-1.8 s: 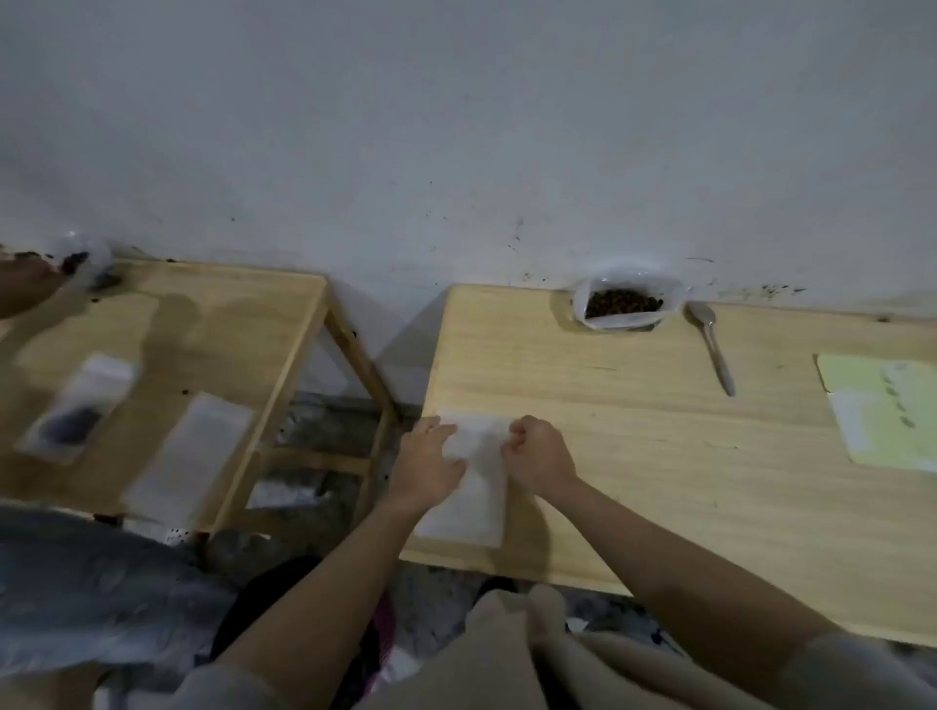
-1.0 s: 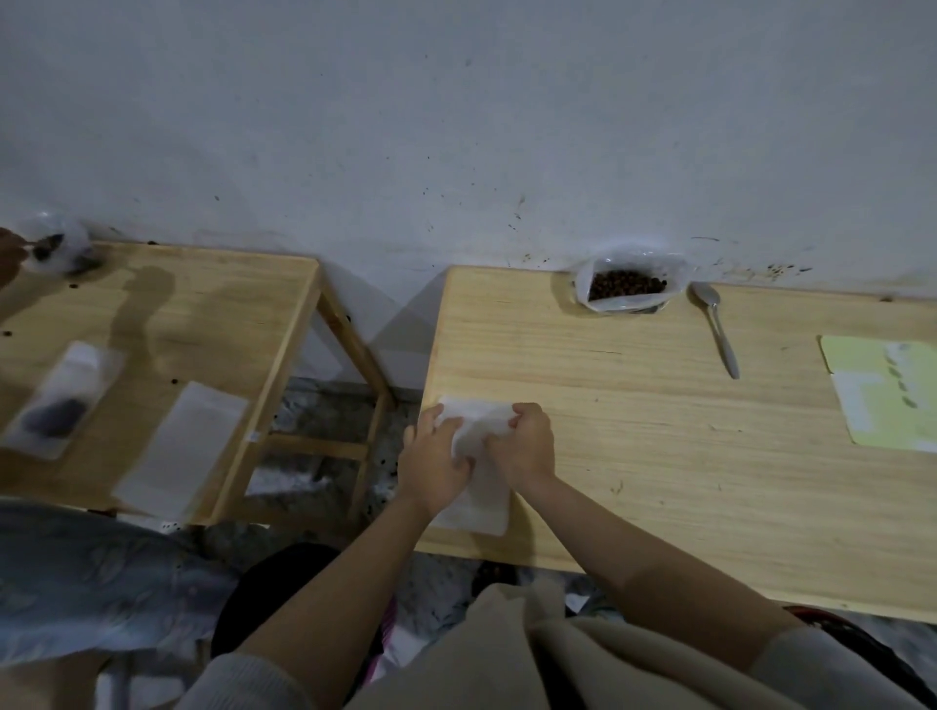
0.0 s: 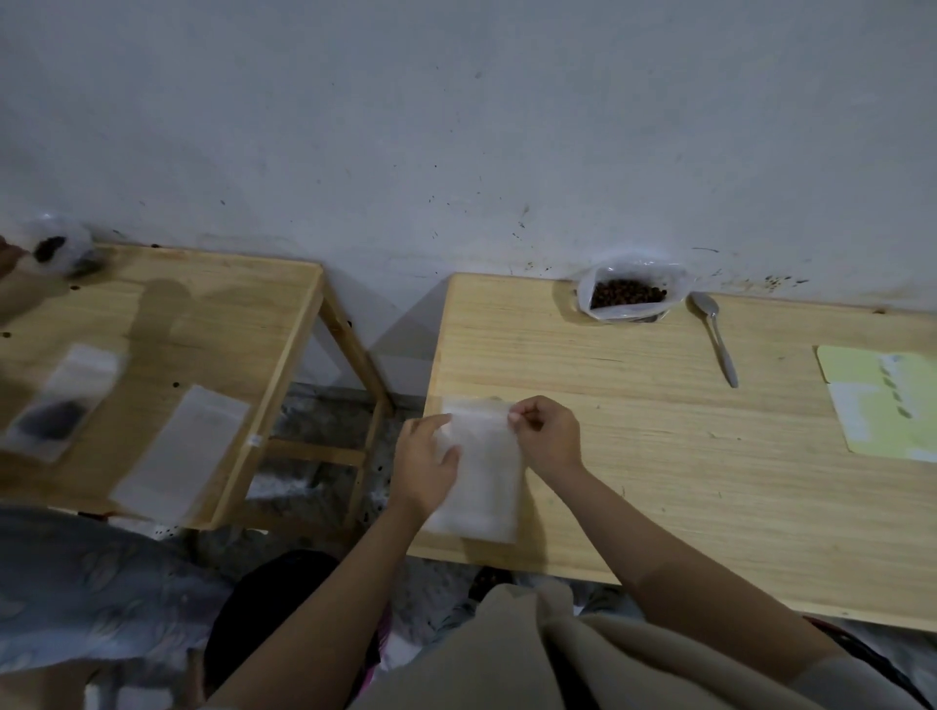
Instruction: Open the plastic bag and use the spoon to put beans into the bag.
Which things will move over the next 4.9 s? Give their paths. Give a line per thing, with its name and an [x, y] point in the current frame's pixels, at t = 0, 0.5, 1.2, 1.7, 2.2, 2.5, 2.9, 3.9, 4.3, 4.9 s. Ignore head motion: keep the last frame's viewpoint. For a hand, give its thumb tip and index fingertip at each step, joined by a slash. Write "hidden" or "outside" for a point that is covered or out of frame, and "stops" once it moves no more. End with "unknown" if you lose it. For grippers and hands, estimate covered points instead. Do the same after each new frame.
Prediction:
translucent zip bag: [480, 466] [492, 441] [694, 363] [718, 382] [729, 419] [737, 376] [724, 378] [680, 350] [660, 360] [628, 352]
metal spoon: [714, 334] [714, 334] [714, 334] [714, 334] [714, 334] [714, 334] [714, 334] [719, 329] [704, 339] [748, 283]
left hand: [455, 447]/[450, 420] [466, 401]/[478, 380] [687, 346]/[697, 337] [722, 364]/[724, 358] [718, 387]/[726, 382] [786, 412]/[731, 338] [722, 437]/[684, 321] [722, 381]/[643, 310] [698, 372]/[620, 327] [669, 370]/[598, 308]
right hand: [515, 419]/[511, 419] [534, 400]/[532, 403] [692, 374]/[703, 382] [725, 370]/[724, 370] [761, 388]/[747, 388] [770, 371]/[758, 361] [761, 382]/[781, 353] [737, 320]/[739, 335] [729, 350]/[729, 356] [804, 259]/[799, 256]

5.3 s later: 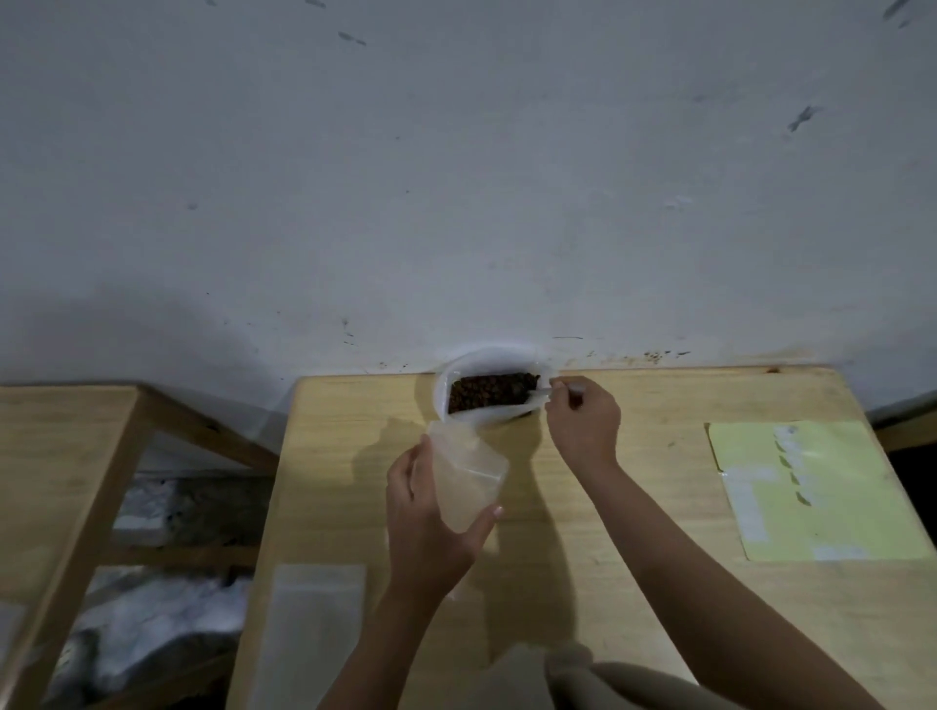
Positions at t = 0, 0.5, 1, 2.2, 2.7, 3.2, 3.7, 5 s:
translucent zip bag: [460, 490] [463, 488] [476, 484] [467, 483] [466, 485] [450, 486] [454, 487] [471, 474]
metal spoon: [545, 391] [557, 400] [555, 428] [541, 407] [548, 403] [510, 393] [524, 403] [510, 400]
left hand: [501, 510]/[429, 437] [498, 507]/[437, 431] [512, 500]/[465, 417] [496, 505]/[444, 432] [504, 498]/[451, 419] [487, 495]/[431, 424] [490, 501]/[434, 427] [509, 486]/[434, 412]
right hand: [559, 383]/[548, 392] [597, 397]/[585, 400] [593, 413]/[582, 415] [582, 402]/[571, 404] [587, 396]/[576, 397] [529, 382]/[514, 395] [562, 399]/[553, 401] [549, 424]/[547, 424]

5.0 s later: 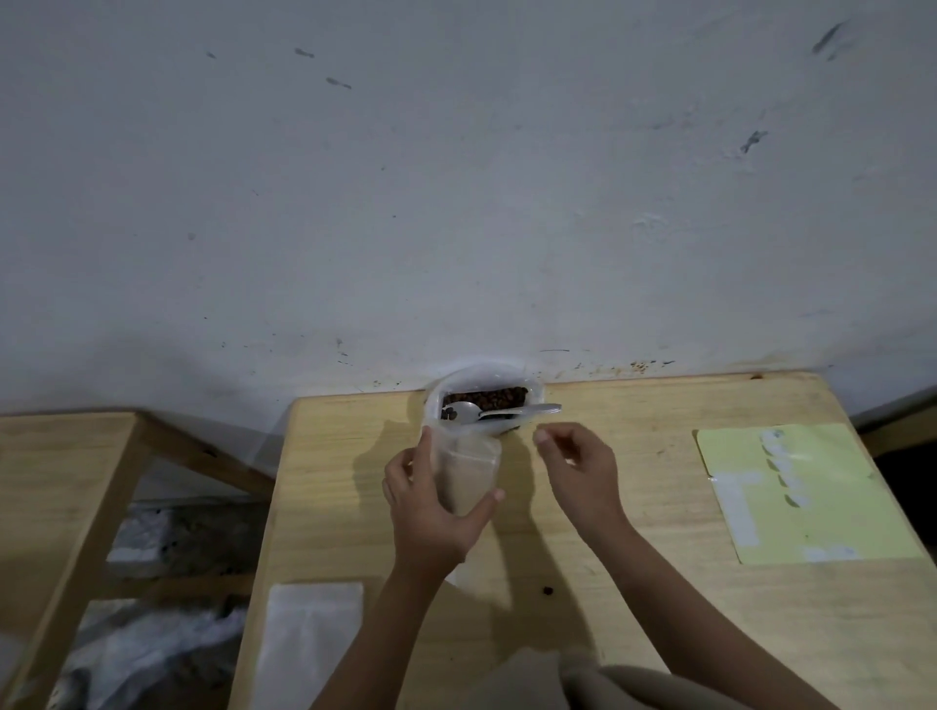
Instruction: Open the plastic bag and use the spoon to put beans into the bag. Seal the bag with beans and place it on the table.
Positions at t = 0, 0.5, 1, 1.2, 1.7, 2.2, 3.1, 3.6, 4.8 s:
translucent zip bag: [464, 486] [532, 517] [591, 564] [607, 571] [601, 576] [599, 562] [650, 589] [642, 596] [648, 599]
translucent zip bag: [307, 654] [307, 654] [307, 654] [307, 654] [307, 654] [307, 654] [307, 654] [307, 654] [323, 670]
left hand: [502, 497]/[427, 427] [503, 486]/[496, 457] [552, 518]/[552, 509] [567, 526]/[556, 518] [589, 528]/[591, 524] [587, 513]/[594, 514] [636, 556]/[599, 522] [613, 580]/[581, 528] [318, 677]/[286, 626]
right hand: [540, 435]/[537, 434] [579, 455]/[575, 467] [619, 513]/[613, 517] [631, 513]/[631, 523] [617, 525]/[619, 527] [614, 517]/[615, 524] [680, 571]/[714, 545] [669, 581]/[670, 556] [324, 636]/[337, 630]

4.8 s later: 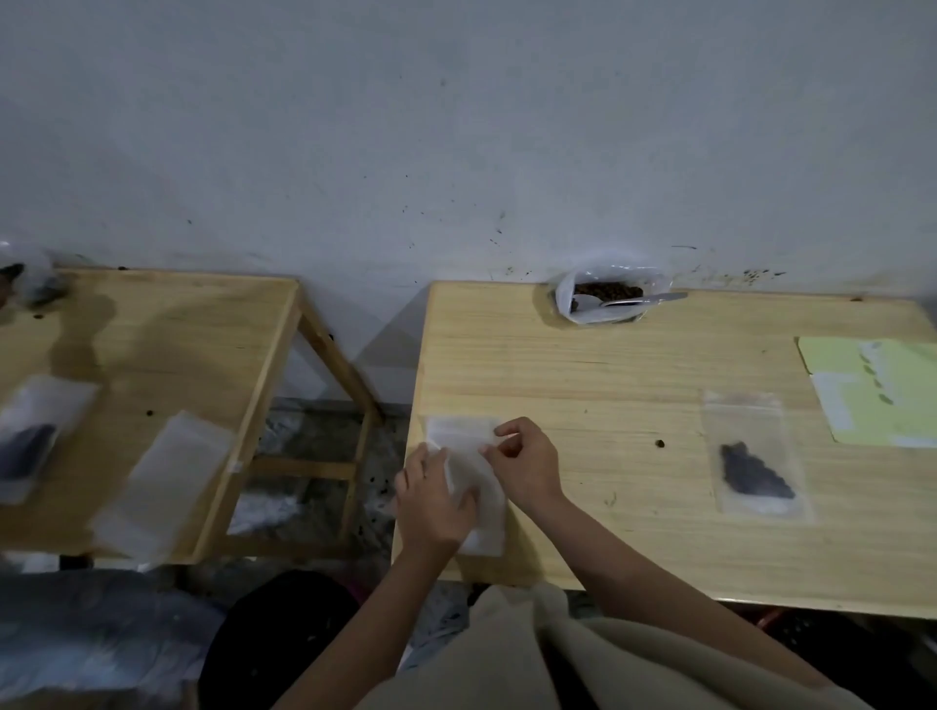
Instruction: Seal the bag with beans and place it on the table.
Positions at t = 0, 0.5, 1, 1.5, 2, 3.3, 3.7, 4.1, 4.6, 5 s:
translucent zip bag: [468, 483] [518, 442] [669, 329] [705, 317] [670, 329] [682, 375] [673, 360] [661, 372] [643, 352] [607, 344]
left hand: [471, 482]/[441, 444] [487, 407]/[494, 391] [645, 327]/[646, 316] [681, 319]/[683, 315] [646, 321]/[660, 310] [674, 359]/[664, 351] [703, 412]/[627, 310] [663, 428]/[615, 327] [658, 386]/[601, 320] [633, 367]/[576, 300]
right hand: [483, 445]/[496, 441] [561, 393]/[557, 387] [662, 332]/[669, 343] [684, 332]/[692, 336] [664, 338]/[674, 334] [664, 352]/[672, 335] [675, 356]/[689, 335] [675, 370]/[685, 341] [651, 325]/[662, 337] [660, 284]/[671, 291]

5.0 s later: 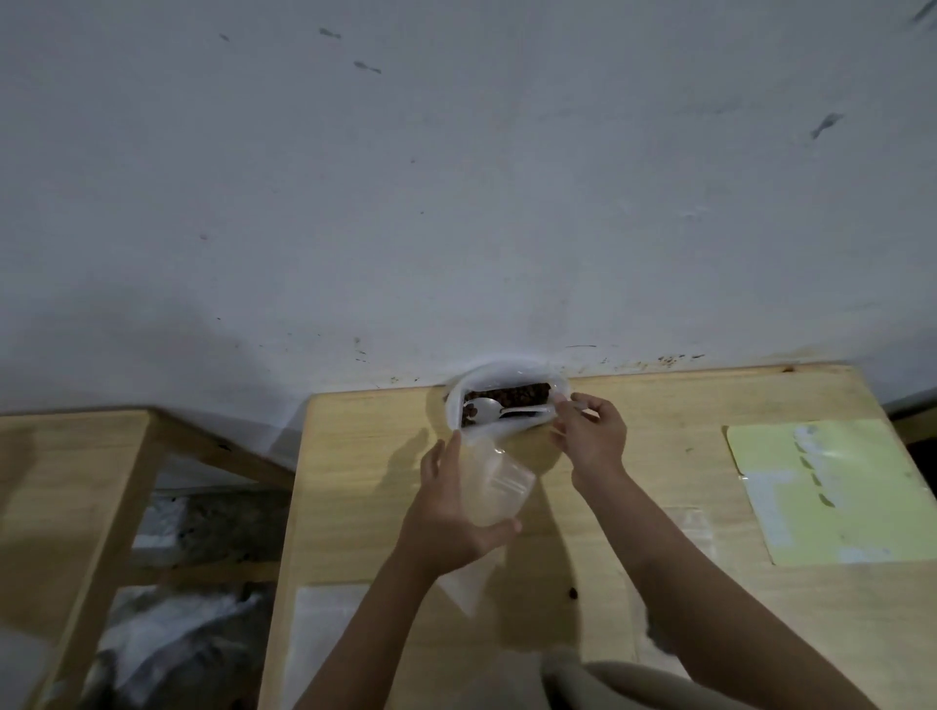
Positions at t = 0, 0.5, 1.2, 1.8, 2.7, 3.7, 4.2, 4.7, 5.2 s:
translucent zip bag: [483, 505] [478, 497] [482, 492] [473, 492] [471, 496] [466, 501] [472, 497] [471, 486] [471, 486]
metal spoon: [524, 410] [516, 412] [519, 399] [534, 418] [552, 403] [550, 421] [557, 426] [517, 406] [513, 417]
left hand: [522, 522]/[458, 429] [519, 494]/[462, 406] [522, 495]/[462, 402] [511, 506]/[464, 416] [507, 507]/[456, 419] [504, 515]/[457, 428] [508, 512]/[456, 424] [507, 488]/[457, 415] [506, 490]/[458, 413]
right hand: [557, 395]/[571, 401] [531, 401]/[527, 409] [535, 400]/[527, 392] [576, 422]/[564, 415] [580, 410]/[567, 399] [594, 423]/[579, 417] [606, 427]/[589, 423] [542, 410]/[531, 401] [540, 418]/[529, 410]

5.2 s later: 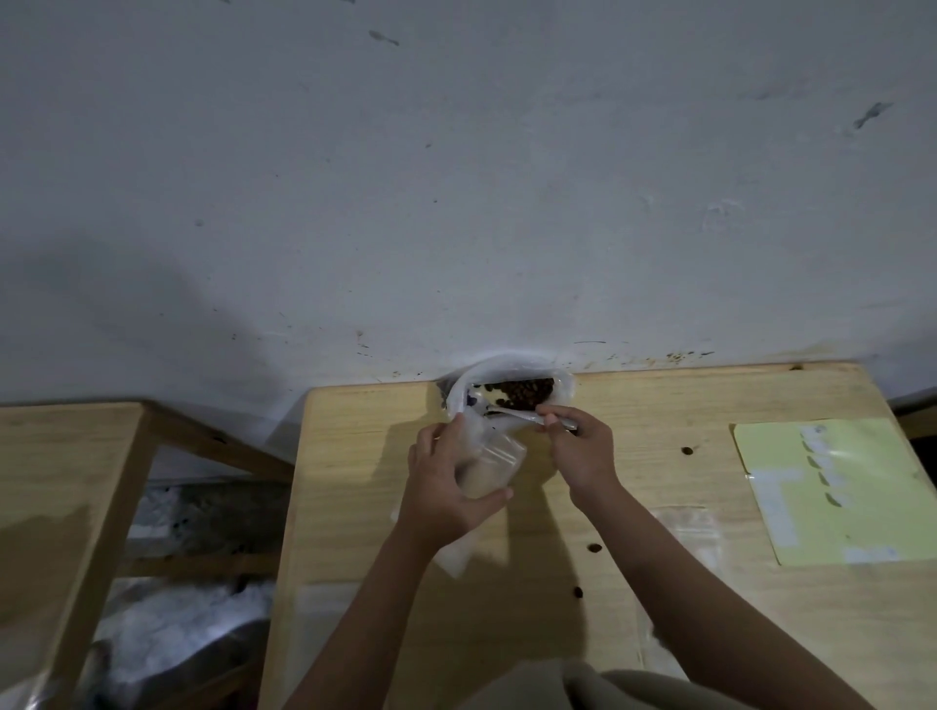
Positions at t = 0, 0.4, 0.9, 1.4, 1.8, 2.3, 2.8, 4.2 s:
translucent zip bag: [477, 486] [473, 496] [483, 486] [480, 479] [514, 482] [600, 627] [690, 675] [735, 654]
metal spoon: [520, 414] [557, 427] [583, 421] [554, 424] stops
left hand: [514, 490]/[463, 410] [508, 507]/[458, 423] [523, 497]/[455, 417] [524, 494]/[448, 420] [564, 526]/[474, 436] [554, 558]/[549, 547] [637, 583]/[615, 565] [702, 580]/[710, 586]
right hand: [548, 415]/[536, 407] [599, 434]/[586, 425] [620, 435]/[608, 427] [576, 419]/[591, 389] [559, 469]/[556, 469] [657, 541]/[657, 564] [736, 586]/[751, 619] [742, 597]/[758, 594]

